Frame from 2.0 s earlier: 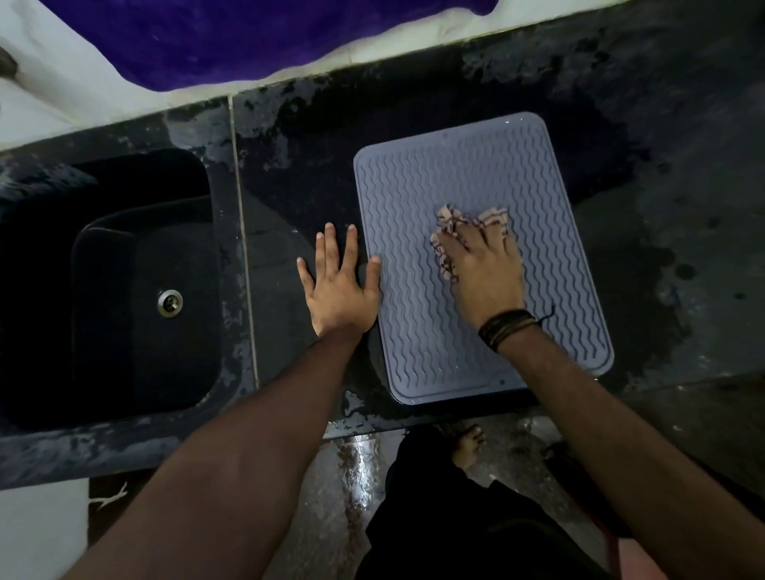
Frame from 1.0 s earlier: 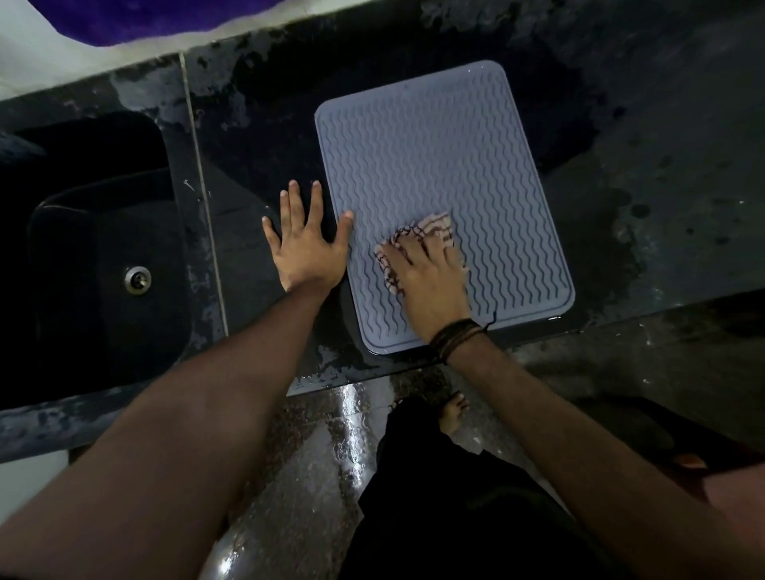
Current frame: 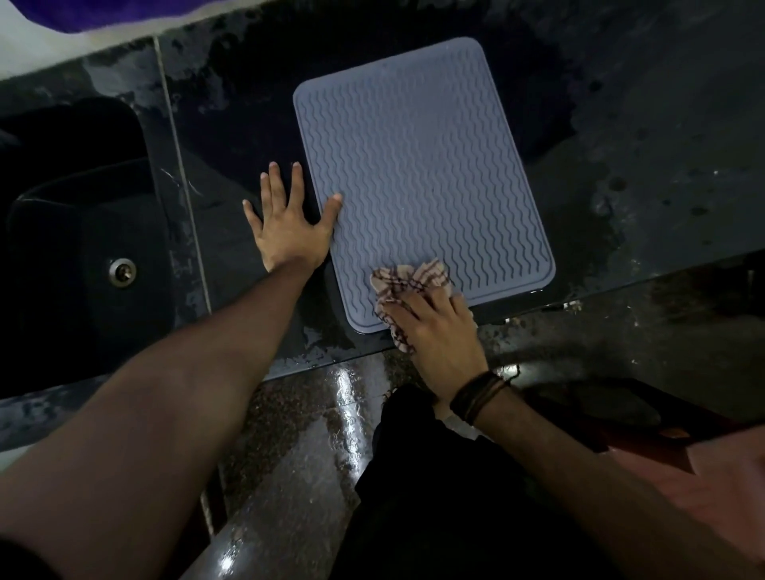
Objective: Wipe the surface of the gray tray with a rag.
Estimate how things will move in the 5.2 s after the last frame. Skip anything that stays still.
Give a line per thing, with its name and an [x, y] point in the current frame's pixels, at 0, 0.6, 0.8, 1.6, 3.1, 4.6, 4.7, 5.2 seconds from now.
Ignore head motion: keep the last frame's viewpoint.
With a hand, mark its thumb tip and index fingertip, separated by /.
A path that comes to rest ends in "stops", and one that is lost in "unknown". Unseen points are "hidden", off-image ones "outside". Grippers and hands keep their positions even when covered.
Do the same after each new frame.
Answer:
checkered rag: [408, 293] [397, 303] [415, 238] [421, 237] [449, 253] [479, 246] [469, 255] [516, 246]
left hand: [335, 198]/[293, 166] [336, 197]/[294, 166] [336, 197]/[294, 166] [335, 198]/[293, 167] [330, 198]/[290, 174] [420, 278]/[397, 233] stops
right hand: [416, 330]/[395, 302] [408, 335]/[383, 308] [423, 274]/[404, 227] [431, 271]/[407, 235] [457, 289]/[447, 236] [483, 274]/[453, 251] [471, 284]/[440, 266] [519, 288]/[495, 256]

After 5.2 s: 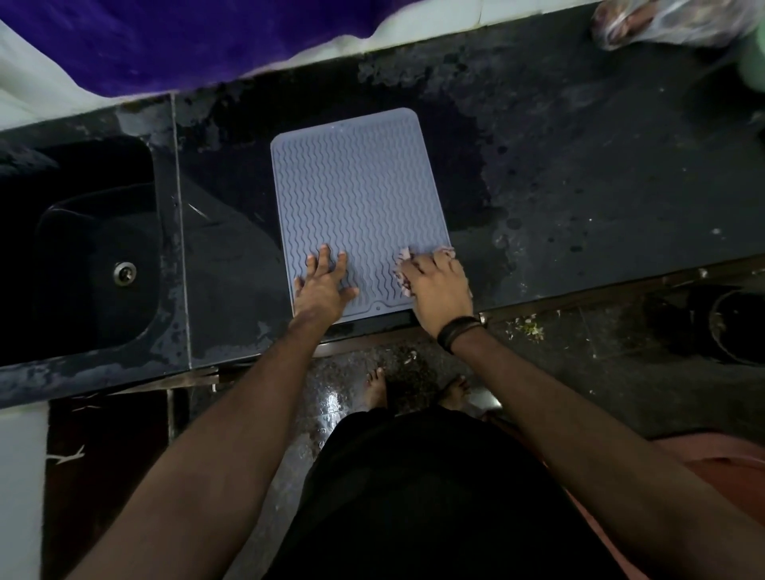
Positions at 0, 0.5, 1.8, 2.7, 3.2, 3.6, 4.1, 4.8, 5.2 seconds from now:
checkered rag: [422, 265] [444, 278] [424, 273] [376, 245] [392, 248] [412, 255] [432, 215] [395, 274] [405, 254]
left hand: [354, 288]/[341, 251] [354, 290]/[340, 251] [346, 259]/[330, 230] [344, 260]/[328, 233] [347, 257]/[328, 231] [356, 244]/[340, 218] stops
right hand: [421, 298]/[408, 273] [449, 300]/[430, 287] [430, 296]/[413, 279] [369, 259]/[363, 244] [398, 259]/[382, 243] [418, 276]/[400, 259] [435, 238]/[421, 211] [401, 299]/[382, 281] [406, 269]/[398, 252]

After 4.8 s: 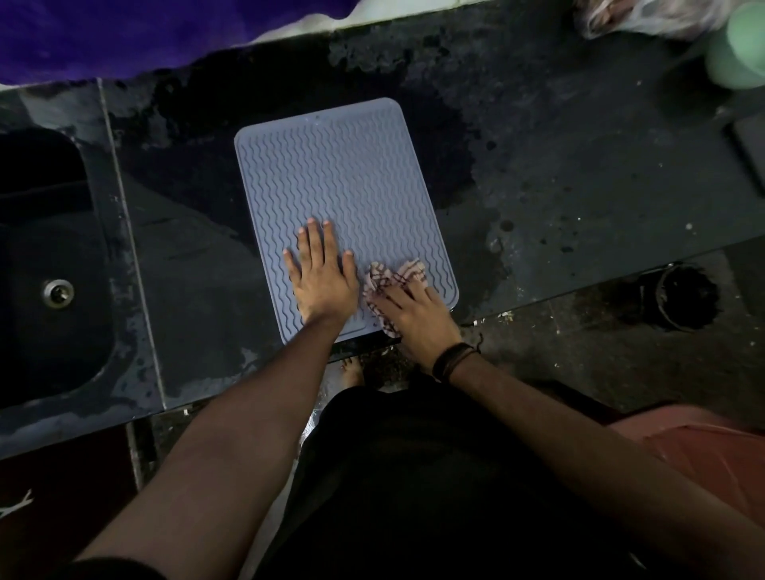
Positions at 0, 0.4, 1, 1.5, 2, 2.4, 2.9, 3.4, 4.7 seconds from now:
checkered rag: [393, 288] [405, 267] [438, 263] [443, 287] [399, 290] [365, 221] [365, 251] [374, 279] [321, 308]
left hand: [344, 252]/[321, 225] [344, 253]/[321, 225] [344, 253]/[321, 226] [343, 252]/[320, 225] [343, 253]/[320, 225] [335, 246]/[317, 222] [318, 214]/[302, 189] [320, 213]/[305, 189] [302, 240]/[286, 191]
right hand: [403, 316]/[379, 296] [408, 284]/[396, 264] [446, 287]/[430, 264] [447, 305]/[431, 282] [408, 317]/[385, 296] [363, 233]/[350, 209] [378, 268]/[361, 244] [384, 308]/[359, 285] [332, 335]/[304, 312]

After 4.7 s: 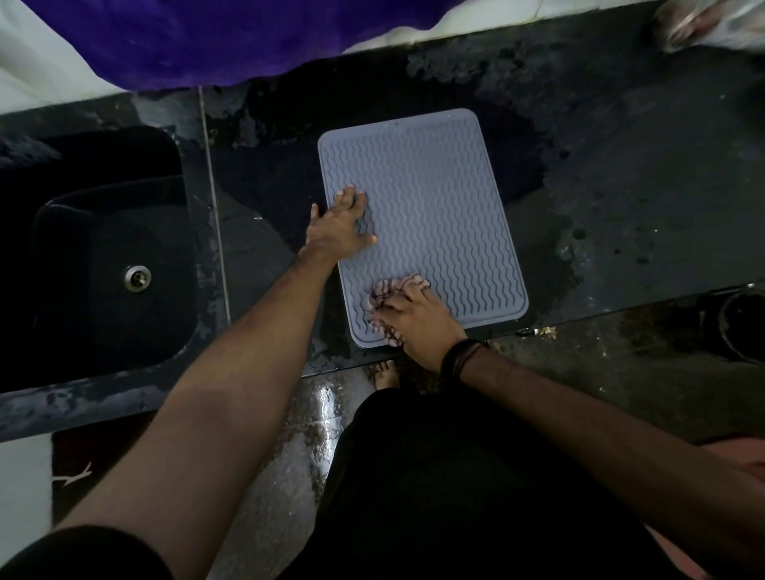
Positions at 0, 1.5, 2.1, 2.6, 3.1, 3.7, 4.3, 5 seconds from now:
checkered rag: [393, 303] [380, 280] [406, 256] [418, 270] [415, 179] [394, 120] [363, 124] [448, 112]
left hand: [372, 238]/[359, 191] [374, 233]/[360, 194] [375, 232]/[360, 193] [375, 230]/[359, 190] [387, 195]/[368, 151] [396, 208]/[371, 149] [395, 205]/[372, 168] [395, 208]/[371, 150]
right hand: [403, 330]/[376, 306] [379, 309]/[366, 280] [418, 275]/[404, 246] [427, 290]/[406, 269] [415, 203]/[399, 173] [400, 131]/[387, 110] [347, 143]/[343, 127] [443, 121]/[437, 115]

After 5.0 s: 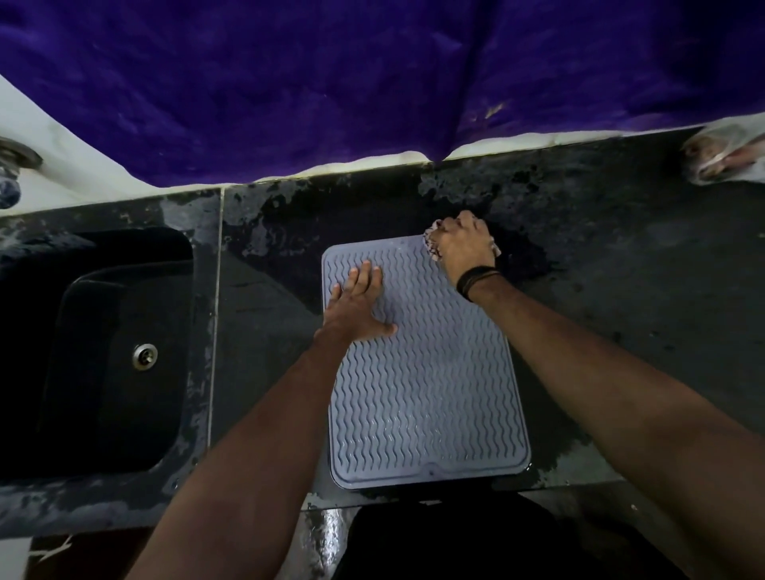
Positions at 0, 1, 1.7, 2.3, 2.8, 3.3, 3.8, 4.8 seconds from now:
checkered rag: [454, 238] [455, 268] [429, 278] [428, 293] [450, 289] [458, 337] [453, 387] [444, 427]
left hand: [393, 328]/[375, 266] [400, 330]/[375, 265] [399, 329]/[374, 264] [400, 328]/[374, 264] [399, 327]/[389, 281] [398, 323]/[387, 280] [399, 320]/[387, 280] [439, 368]/[428, 317]
right hand: [448, 248]/[443, 238] [444, 293]/[437, 267] [422, 299]/[412, 276] [424, 321]/[412, 291] [453, 305]/[443, 276] [463, 348]/[450, 325] [453, 430]/[439, 392] [439, 446]/[434, 414]

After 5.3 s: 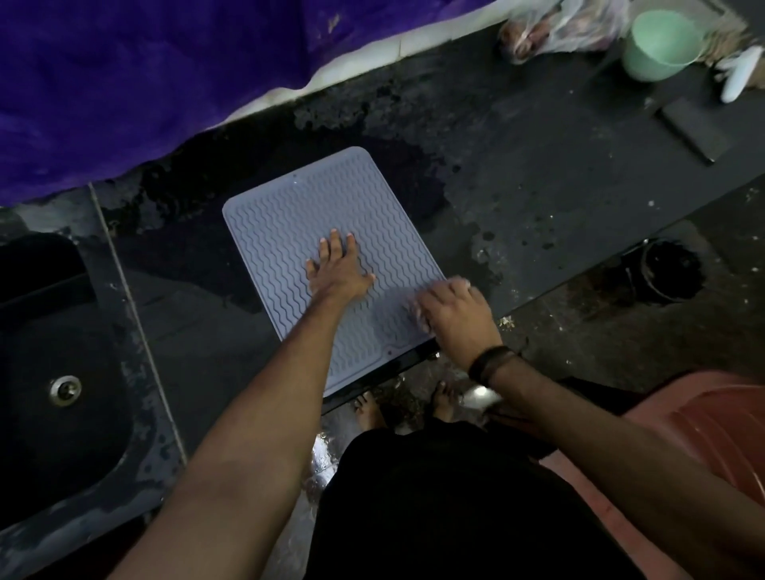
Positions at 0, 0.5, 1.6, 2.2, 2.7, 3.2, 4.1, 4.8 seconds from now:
checkered rag: [439, 301] [450, 305] [400, 231] [401, 243] [409, 274] [320, 302] [326, 272] [303, 211]
left hand: [373, 274]/[347, 234] [372, 276]/[347, 235] [380, 275]/[347, 224] [380, 272]/[348, 225] [304, 274]/[278, 233] [288, 307]/[267, 261] stops
right hand: [437, 316]/[424, 303] [455, 327]/[433, 311] [404, 246]/[387, 227] [409, 253]/[395, 236] [419, 295]/[401, 267] [326, 328]/[301, 305] [339, 290]/[313, 256] [312, 212]/[293, 204]

